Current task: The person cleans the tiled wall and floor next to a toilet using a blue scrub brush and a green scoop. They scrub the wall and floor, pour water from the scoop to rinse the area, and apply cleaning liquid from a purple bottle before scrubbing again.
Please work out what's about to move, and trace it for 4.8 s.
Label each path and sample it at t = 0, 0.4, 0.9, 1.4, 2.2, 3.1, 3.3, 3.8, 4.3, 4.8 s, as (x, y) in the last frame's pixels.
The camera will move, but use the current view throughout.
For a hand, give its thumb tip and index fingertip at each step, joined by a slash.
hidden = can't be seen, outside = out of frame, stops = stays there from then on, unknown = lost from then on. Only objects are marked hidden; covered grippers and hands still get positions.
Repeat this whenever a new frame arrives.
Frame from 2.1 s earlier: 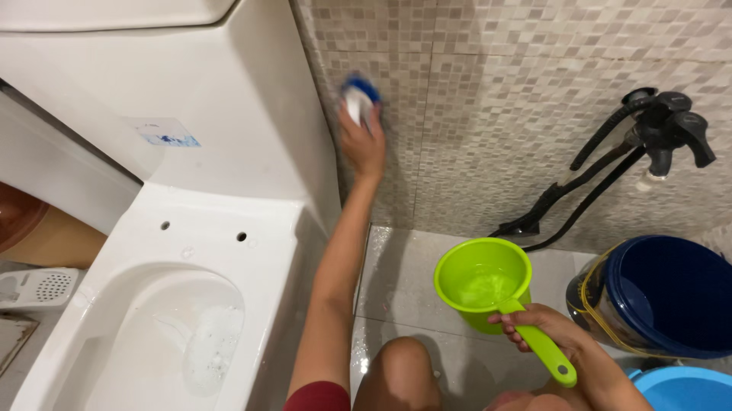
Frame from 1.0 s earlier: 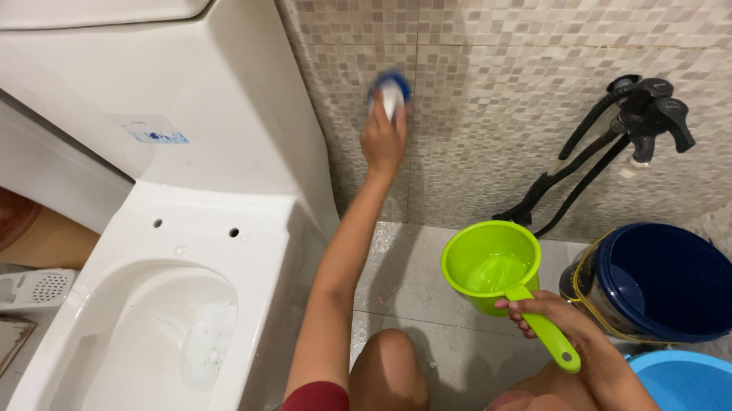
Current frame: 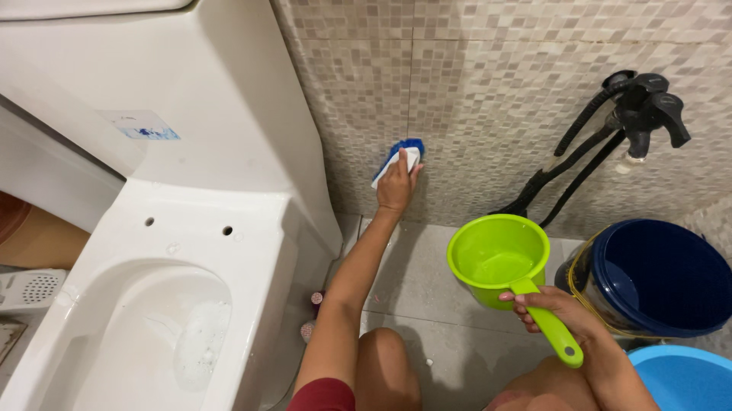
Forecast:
blue and white scrub brush: (399, 161) (405, 59) (399, 32) (392, 54) (393, 61) (361, 114) (379, 167) (379, 173) (360, 178) (368, 178)
green plastic scoop: (500, 260) (503, 267) (505, 264) (507, 264) (502, 256) (492, 284) (493, 268) (483, 279) (482, 283) (477, 281)
left hand: (423, 160)/(401, 141) (425, 75)/(390, 64) (425, 56)/(384, 48) (416, 68)/(381, 61) (414, 73)/(379, 68) (382, 121)/(344, 113) (385, 163)/(359, 160) (365, 162)/(363, 174) (361, 174)/(348, 183) (387, 180)/(357, 173)
right hand: (520, 297)/(502, 298) (519, 298)/(504, 299) (521, 295)/(504, 296) (523, 294)/(505, 294) (521, 292)/(504, 291) (514, 326)/(498, 322) (519, 315)/(500, 311) (513, 329)/(495, 323) stops

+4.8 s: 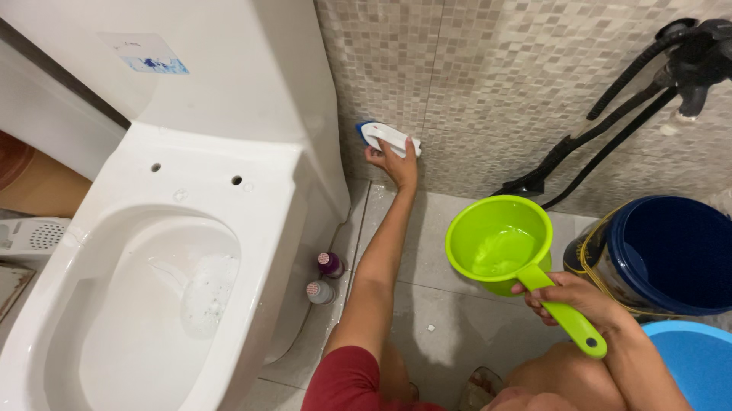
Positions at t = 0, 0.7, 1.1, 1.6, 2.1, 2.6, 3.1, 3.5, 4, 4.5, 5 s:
blue and white scrub brush: (387, 139) (405, 133) (377, 131) (357, 131) (380, 132) (392, 141) (425, 142) (365, 134) (363, 136) (367, 133) (384, 134)
green plastic scoop: (501, 247) (503, 243) (503, 239) (499, 248) (486, 250) (486, 246) (503, 248) stops
left hand: (407, 142)/(376, 133) (394, 142)/(371, 146) (378, 138)/(354, 140) (343, 137)/(339, 131) (360, 139)/(363, 133) (373, 145)/(374, 133) (410, 147)/(411, 131) (352, 146)/(352, 126) (341, 150)/(344, 140) (345, 147)/(347, 135) (364, 143)/(364, 130)

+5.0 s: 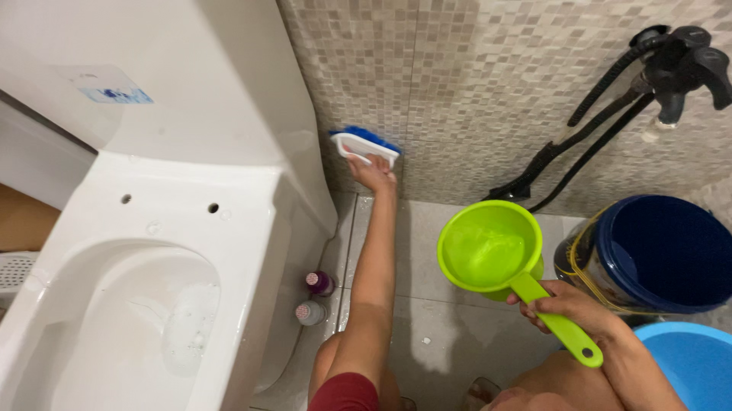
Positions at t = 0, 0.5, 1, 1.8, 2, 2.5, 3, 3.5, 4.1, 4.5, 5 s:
blue and white scrub brush: (366, 146) (373, 146) (399, 160) (395, 123) (395, 151) (422, 152) (442, 148) (467, 158) (394, 132) (389, 192) (416, 117)
left hand: (345, 157)/(345, 143) (355, 155)/(358, 143) (399, 161)/(398, 159) (400, 145)/(393, 127) (405, 167)/(409, 148) (425, 172)/(442, 155) (449, 161)/(456, 155) (474, 176)/(486, 155) (397, 154)/(384, 143) (402, 198)/(394, 198) (416, 134)/(401, 134)

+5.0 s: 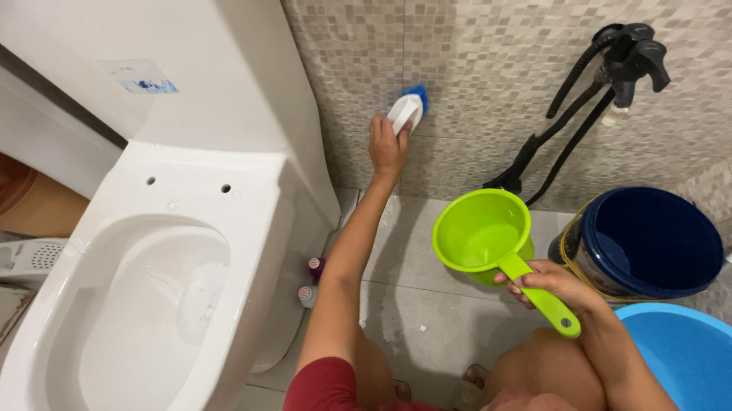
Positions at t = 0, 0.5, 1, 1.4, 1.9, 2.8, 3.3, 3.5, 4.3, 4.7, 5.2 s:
blue and white scrub brush: (407, 110) (403, 34) (392, 108) (390, 54) (395, 9) outside outside outside outside outside (329, 95)
left hand: (408, 126)/(394, 125) (404, 62)/(397, 49) (395, 124)/(391, 120) (397, 78)/(390, 72) (399, 35)/(393, 31) outside outside outside outside outside (321, 80)/(321, 88)
right hand: (523, 281)/(500, 281) (521, 272)/(498, 273) (522, 276)/(501, 276) (521, 271)/(500, 272) (521, 273)/(500, 272) (513, 268)/(494, 271) (518, 270)/(499, 274) (518, 271)/(498, 274) (515, 275)/(496, 275) (513, 273)/(493, 275) (508, 270)/(489, 272)

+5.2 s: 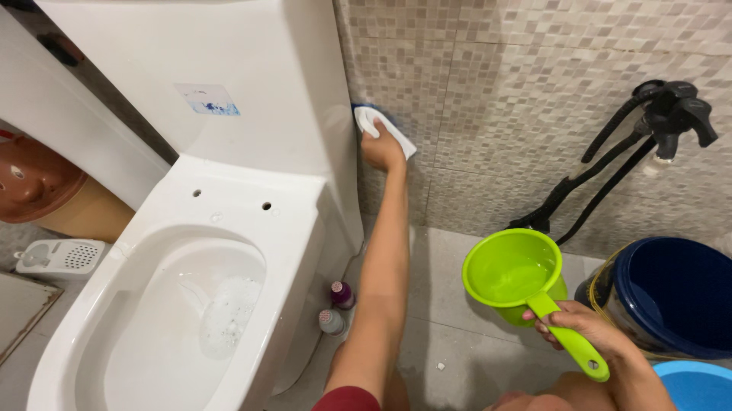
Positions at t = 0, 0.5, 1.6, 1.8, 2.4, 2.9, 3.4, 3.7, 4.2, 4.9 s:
blue and white scrub brush: (381, 130) (373, 78) (424, 154) (443, 215) (439, 244) (451, 253) (427, 242) (413, 264) (439, 280) (460, 247)
green plastic scoop: (515, 276) (517, 278) (519, 275) (512, 261) (499, 248) (512, 234) (697, 347) outside outside outside
left hand: (376, 117)/(374, 124) (371, 72)/(374, 84) (424, 172)/(418, 151) (445, 223)/(436, 208) (447, 253)/(439, 245) (448, 257)/(448, 250) (433, 246)/(430, 241) (424, 257)/(414, 253) (441, 255)/(438, 260) (396, 277)/(387, 275)
right hand: (549, 317)/(527, 317) (551, 318)/(529, 318) (548, 325)/(529, 320) (523, 316)/(514, 313) (523, 292)/(507, 290) (502, 289)/(505, 286) outside outside (447, 304)/(461, 280) (460, 258)/(465, 251)

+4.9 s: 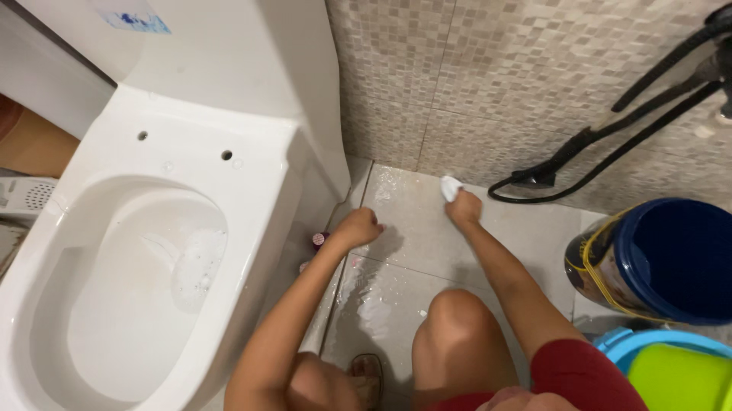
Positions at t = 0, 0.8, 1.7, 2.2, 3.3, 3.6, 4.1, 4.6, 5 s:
blue and white scrub brush: (453, 191) (433, 174) (389, 171) (412, 184) (374, 168) (366, 200) (369, 182) (358, 246) (378, 170)
left hand: (382, 228)/(372, 226) (356, 236)/(343, 236) (381, 278)/(371, 287) (385, 287)/(381, 296) (396, 281)/(391, 288) (391, 285)/(393, 286) (383, 294)/(387, 293) (401, 289)/(404, 291) (393, 290)/(396, 290)
right hand: (452, 202)/(458, 195) (433, 181)/(430, 162) (389, 181)/(390, 160) (410, 197)/(415, 176) (373, 178)/(380, 165) (355, 197)/(366, 196) (359, 177)/(372, 177) (358, 257)/(359, 236) (374, 179)/(375, 159)

